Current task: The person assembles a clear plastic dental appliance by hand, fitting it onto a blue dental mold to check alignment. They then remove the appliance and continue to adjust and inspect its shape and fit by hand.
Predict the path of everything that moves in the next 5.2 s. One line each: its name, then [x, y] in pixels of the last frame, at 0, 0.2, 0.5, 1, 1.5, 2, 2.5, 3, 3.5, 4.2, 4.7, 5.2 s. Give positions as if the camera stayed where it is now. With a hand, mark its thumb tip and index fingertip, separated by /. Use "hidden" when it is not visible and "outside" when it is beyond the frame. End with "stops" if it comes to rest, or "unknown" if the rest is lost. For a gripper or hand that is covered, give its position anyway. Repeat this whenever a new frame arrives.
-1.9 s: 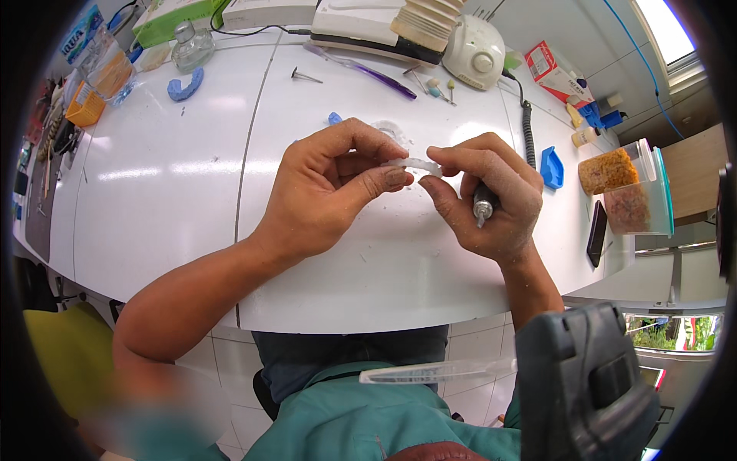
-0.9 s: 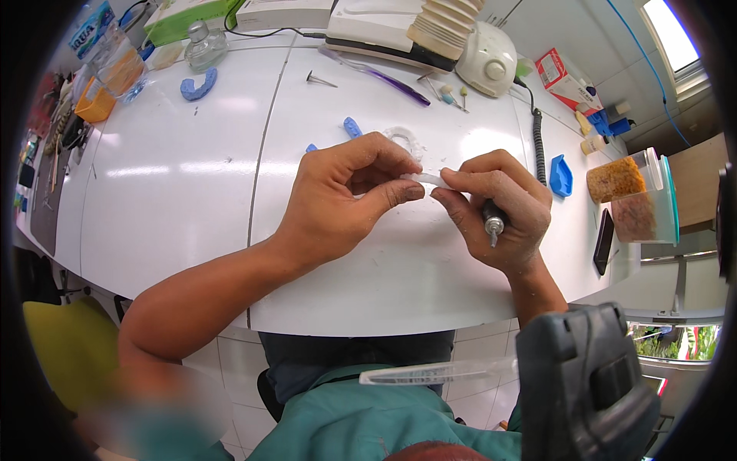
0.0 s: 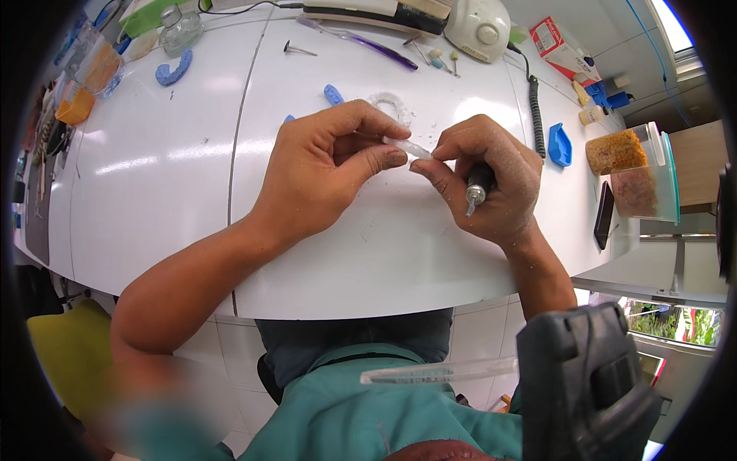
clear plastic dental appliance: [412, 148] [416, 146] [415, 145] [416, 147] [415, 146] [414, 145] [410, 146] [411, 148] [438, 122] [437, 153] [428, 167] [444, 167]
blue dental mold: [333, 96] [333, 96] [333, 96] [333, 96] [333, 96] [333, 96] [333, 96] [333, 96] [333, 96] [348, 133] [392, 140] [407, 176]
corded dental rotary handpiece: [477, 189] [480, 184] [478, 185] [478, 185] [475, 186] [475, 185] [474, 186] [474, 190] [505, 162] [490, 163] [489, 181] [486, 177]
left hand: [393, 159]/[401, 136] [395, 153]/[400, 141] [396, 152]/[397, 142] [393, 152]/[397, 140] [391, 153]/[398, 138] [391, 151]/[398, 136] [389, 152]/[398, 136] [388, 153]/[399, 136] [341, 62]/[338, 42] [330, 142]/[349, 118] [357, 139]/[374, 128] [376, 172]/[394, 164]
right hand: [422, 166]/[442, 158] [424, 160]/[445, 149] [423, 157]/[439, 147] [423, 159]/[438, 147] [422, 160]/[435, 145] [421, 161]/[434, 146] [421, 163]/[431, 146] [420, 164]/[431, 149] [451, 132]/[463, 119] [448, 138]/[434, 132] [434, 153]/[418, 145] [457, 150]/[418, 147]

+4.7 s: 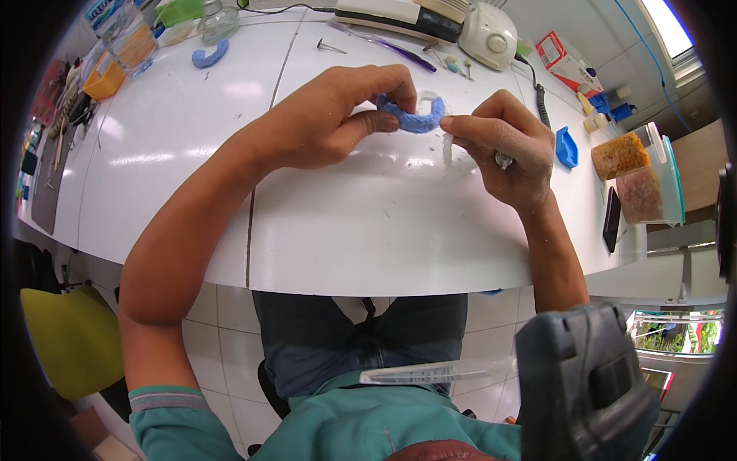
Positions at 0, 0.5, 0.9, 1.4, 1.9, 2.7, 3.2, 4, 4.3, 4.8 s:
clear plastic dental appliance: [448, 148] [462, 151] [455, 142] [451, 135] [456, 124] [430, 136] stops
blue dental mold: [416, 122] [430, 153] [425, 144] [423, 144] [424, 144] [422, 146] [421, 149] [421, 144] stops
left hand: [382, 124]/[399, 112] [400, 152]/[417, 143] [399, 144]/[417, 132] [403, 149]/[421, 133] [405, 148]/[425, 102] [407, 156]/[438, 113] [408, 158]/[436, 121] [413, 153]/[435, 114] [416, 156]/[432, 119] [413, 150]/[423, 122]
right hand: [453, 137]/[440, 123] [473, 139]/[439, 128] [468, 162]/[443, 120] [467, 148]/[441, 122] [456, 144]/[459, 112] [454, 161]/[449, 150] [454, 167]/[449, 157] [438, 165]/[438, 137] stops

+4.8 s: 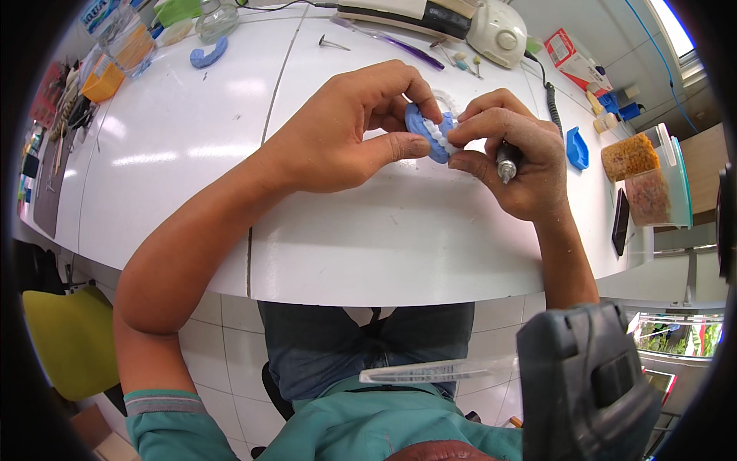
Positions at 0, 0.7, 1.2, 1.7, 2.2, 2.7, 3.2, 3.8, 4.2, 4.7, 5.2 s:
clear plastic dental appliance: [438, 136] [447, 124] [439, 125] [441, 121] [437, 132] [438, 131] [436, 132] [432, 128] [439, 130] [440, 129] [443, 138]
corded dental rotary handpiece: [507, 166] [502, 168] [504, 173] [499, 175] [497, 175] [498, 173] [499, 174] [498, 173] [502, 174] [499, 178] [511, 181]
left hand: [422, 153]/[432, 123] [427, 140]/[435, 112] [422, 137]/[433, 116] [423, 138]/[434, 113] [422, 156]/[438, 127] [427, 159]/[437, 127] [429, 153]/[437, 126] [423, 154]/[427, 115] [423, 156]/[424, 118] [421, 151]/[424, 117] [430, 156]/[438, 110]
right hand: [448, 165]/[452, 139] [440, 164]/[451, 119] [440, 166]/[450, 126] [443, 162]/[452, 122] [441, 162]/[446, 129] [444, 159]/[444, 128] [445, 155]/[448, 129] [444, 152]/[447, 120] [443, 161]/[455, 115] [437, 173]/[455, 133] [456, 152]/[461, 143]

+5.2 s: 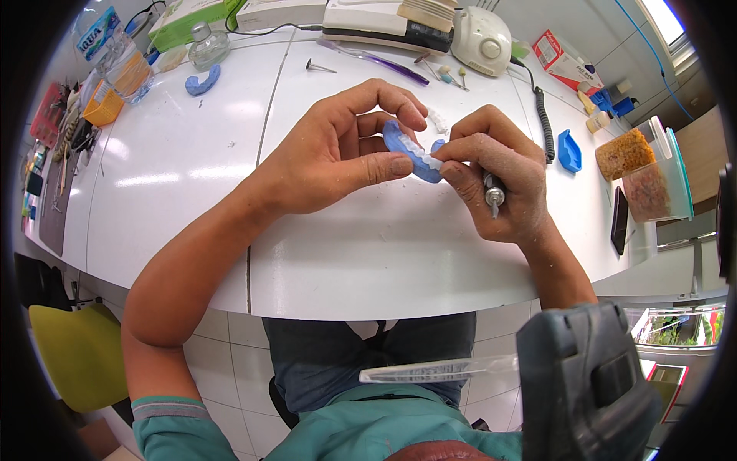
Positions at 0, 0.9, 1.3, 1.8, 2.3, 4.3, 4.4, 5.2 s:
clear plastic dental appliance: [424, 157] [421, 158] [422, 164] [418, 157] [417, 158] [411, 160] stops
blue dental mold: [416, 163] [413, 163] [415, 170] [409, 162] [409, 161] [399, 161] stops
corded dental rotary handpiece: [494, 194] [492, 195] [502, 193] [479, 202] [474, 203] [458, 203] stops
left hand: [412, 175]/[418, 129] [417, 187]/[423, 126] [414, 186]/[424, 125] [411, 182]/[420, 122] [412, 184]/[420, 127] [398, 184]/[416, 134] stops
right hand: [439, 169]/[443, 160] [435, 168]/[438, 160] [442, 167]/[436, 153] [439, 179]/[431, 160] [430, 184]/[430, 164] [425, 181]/[422, 163] [425, 180]/[423, 163] [420, 189]/[423, 166]

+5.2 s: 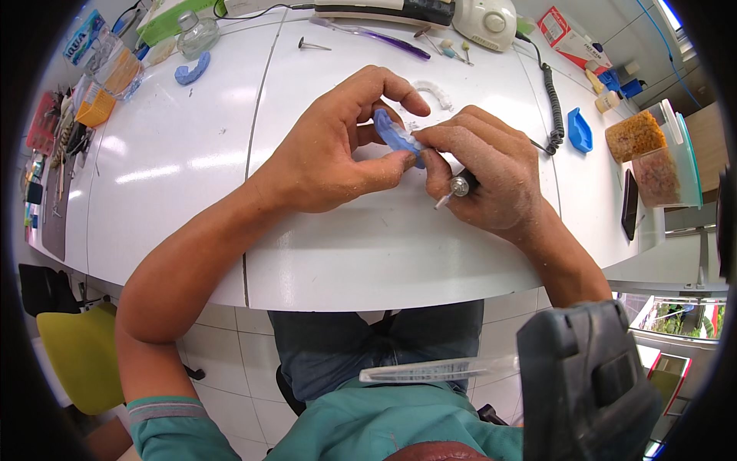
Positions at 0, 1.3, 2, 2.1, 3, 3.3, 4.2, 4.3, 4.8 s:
clear plastic dental appliance: [411, 138] [410, 132] [413, 137] [415, 129] [421, 138] [435, 133] [436, 144] stops
blue dental mold: [400, 141] [401, 134] [414, 140] [417, 133] [425, 131] [434, 138] [432, 146] stops
corded dental rotary handpiece: [461, 184] [471, 185] [476, 182] [478, 174] [467, 178] [468, 174] [458, 178] [458, 177] [462, 171]
left hand: [398, 163]/[419, 110] [405, 159]/[413, 100] [409, 156]/[405, 123] [409, 149]/[405, 116] [403, 160]/[411, 139] [399, 159]/[400, 151] [406, 162]/[405, 151] stops
right hand: [424, 169]/[426, 144] [425, 164]/[427, 135] [442, 152]/[442, 147] [442, 144]/[443, 136] [431, 152]/[434, 135] [430, 150]/[436, 120] [434, 155]/[432, 136] [435, 157]/[432, 137] [443, 160]/[432, 142]

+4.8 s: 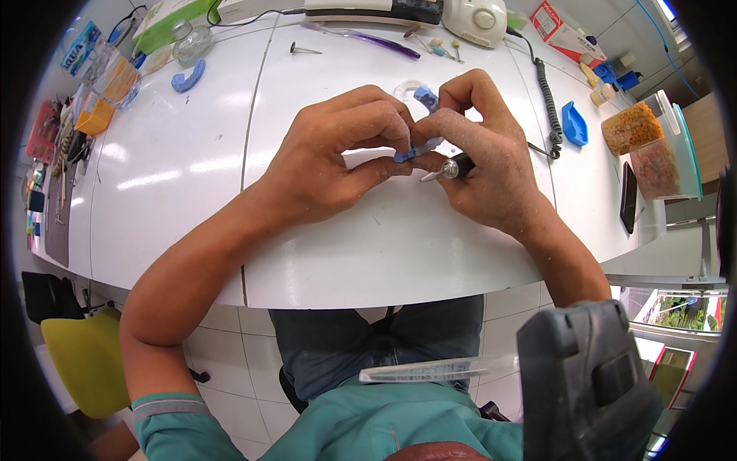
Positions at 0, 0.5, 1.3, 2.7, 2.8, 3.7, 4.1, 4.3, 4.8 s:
clear plastic dental appliance: [427, 143] [424, 124] [423, 144] [418, 122] [419, 123] [420, 126] [424, 149] [423, 158] [435, 139]
blue dental mold: [423, 145] [413, 132] [414, 143] [405, 121] [406, 121] [408, 123] [413, 145] [414, 152] [409, 135]
corded dental rotary handpiece: [453, 168] [461, 183] [475, 142] [481, 152] [481, 152] [481, 155] [475, 150] [470, 152] [493, 144]
left hand: [396, 165]/[398, 150] [412, 189]/[405, 112] [412, 191]/[430, 87] [401, 156]/[409, 79] [400, 154]/[409, 79] [401, 167]/[410, 82] [409, 202]/[426, 94] [408, 206]/[430, 102] [411, 199]/[414, 89]
right hand: [434, 158]/[421, 140] [425, 164]/[415, 153] [427, 123]/[431, 101] [439, 130]/[427, 106] [439, 130]/[427, 107] [441, 134]/[425, 107] [427, 130]/[430, 111] [425, 134]/[429, 118] [441, 121]/[451, 109]

